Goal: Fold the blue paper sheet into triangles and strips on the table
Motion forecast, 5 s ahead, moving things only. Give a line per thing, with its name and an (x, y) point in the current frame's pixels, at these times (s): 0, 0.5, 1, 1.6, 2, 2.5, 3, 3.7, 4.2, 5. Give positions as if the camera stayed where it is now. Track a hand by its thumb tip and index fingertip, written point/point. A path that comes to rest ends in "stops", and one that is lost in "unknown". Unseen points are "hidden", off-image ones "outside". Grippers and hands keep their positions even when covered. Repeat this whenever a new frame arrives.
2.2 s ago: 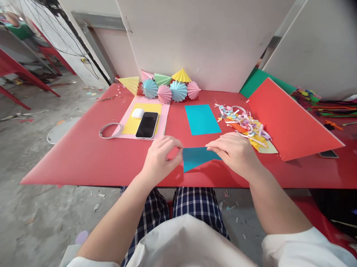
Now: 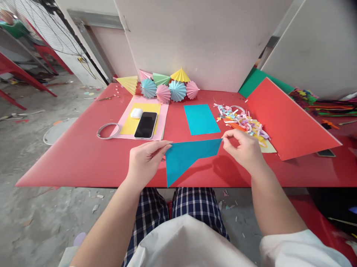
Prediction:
blue creased paper sheet: (184, 156) (195, 140) (190, 150) (190, 148) (194, 150) (193, 151) (194, 152) (188, 152) (191, 152) (196, 152)
left hand: (167, 146)/(170, 144) (193, 165)/(201, 159) (180, 155)/(176, 140) (175, 155)/(176, 148) (198, 156)/(195, 144) (199, 158)/(196, 144) (201, 158)/(195, 143) unknown
right hand: (227, 139)/(225, 140) (209, 144)/(200, 146) (200, 146)/(201, 135) (206, 148)/(205, 134) (209, 153)/(206, 148) (202, 144)/(196, 140) (197, 138)/(193, 133) (191, 152)/(193, 133) unknown

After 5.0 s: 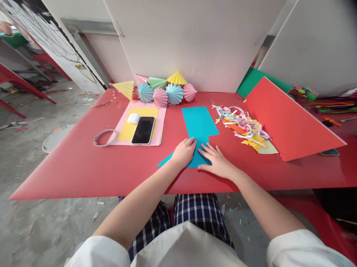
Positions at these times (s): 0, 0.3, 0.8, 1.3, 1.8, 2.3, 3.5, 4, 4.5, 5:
blue creased paper sheet: (195, 156) (196, 153) (197, 153) (197, 153) (194, 153) (193, 154) (194, 153) (192, 154) (194, 148) (194, 148)
left hand: (192, 148)/(197, 141) (191, 140)/(193, 138) (191, 140)/(192, 137) (191, 141)/(192, 137) (186, 140)/(188, 137) (186, 140)/(189, 136) (187, 140)/(187, 139) (188, 139)/(187, 140) (190, 140)/(191, 136) (191, 140)/(190, 132)
right hand: (198, 165)/(198, 147) (202, 136)/(201, 131) (201, 131)/(205, 132) (204, 131)/(204, 129) (211, 128)/(208, 124) (194, 135)/(196, 133) (202, 135)/(208, 143) (202, 138)/(209, 145) (204, 135)/(208, 142) (204, 136)/(206, 141)

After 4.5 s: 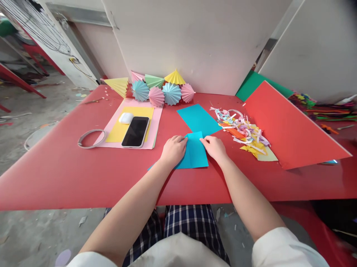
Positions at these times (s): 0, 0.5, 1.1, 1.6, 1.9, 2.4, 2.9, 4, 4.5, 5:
right hand: (201, 138)/(206, 146) (201, 139)/(204, 146) (202, 140)/(204, 146) (200, 139)/(204, 147) (202, 136)/(205, 143) (202, 138)/(204, 143) (202, 139)/(206, 146) (205, 147)/(209, 154) stops

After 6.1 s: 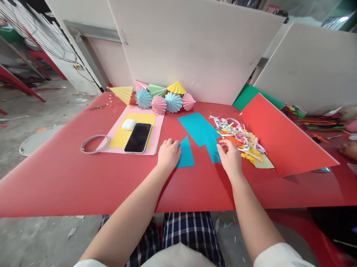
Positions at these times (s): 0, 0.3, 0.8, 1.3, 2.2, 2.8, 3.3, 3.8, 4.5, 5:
blue creased paper sheet: (185, 156) (186, 155) (188, 155) (185, 155) (183, 155) (186, 164) (182, 153) (185, 148) (185, 146) (186, 144)
left hand: (181, 147)/(180, 143) (186, 153)/(181, 148) (186, 153)/(182, 149) (186, 151)/(183, 144) (185, 141)/(183, 142) (179, 137)/(180, 141) (163, 131)/(165, 131) (168, 131)/(169, 135) stops
right hand: (218, 145)/(218, 142) (193, 139)/(193, 137) (195, 139)/(194, 140) (192, 140)/(191, 141) (190, 141)/(190, 136) (187, 147)/(187, 149) (193, 143)/(193, 145) (201, 136)/(201, 138) stops

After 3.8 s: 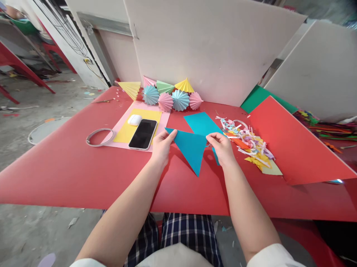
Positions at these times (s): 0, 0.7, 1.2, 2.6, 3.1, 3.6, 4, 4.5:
blue creased paper sheet: (191, 148) (191, 146) (192, 144) (192, 150) (184, 133) (191, 137) stops
left hand: (175, 129)/(175, 133) (175, 130)/(174, 135) (174, 130)/(175, 132) (185, 138)/(183, 134) (173, 130)/(170, 128) (178, 132)/(177, 130) stops
right hand: (208, 136)/(208, 139) (204, 138)/(204, 139) (206, 136)/(206, 137) (208, 135)/(210, 134) (208, 135)/(207, 130) (206, 134)/(199, 132) stops

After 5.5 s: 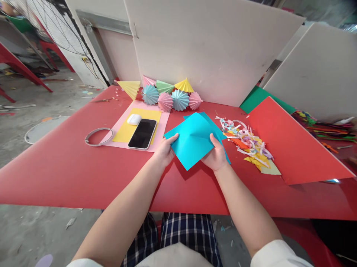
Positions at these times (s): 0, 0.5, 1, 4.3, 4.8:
blue creased paper sheet: (191, 139) (189, 137) (187, 135) (190, 147) (186, 150)
left hand: (180, 135)/(180, 132) (177, 133)/(177, 130) (173, 130)/(176, 128) unknown
right hand: (210, 133)/(197, 131) (211, 134)/(210, 129) (214, 132)/(215, 128) (209, 135)/(211, 131) (206, 136)/(206, 133)

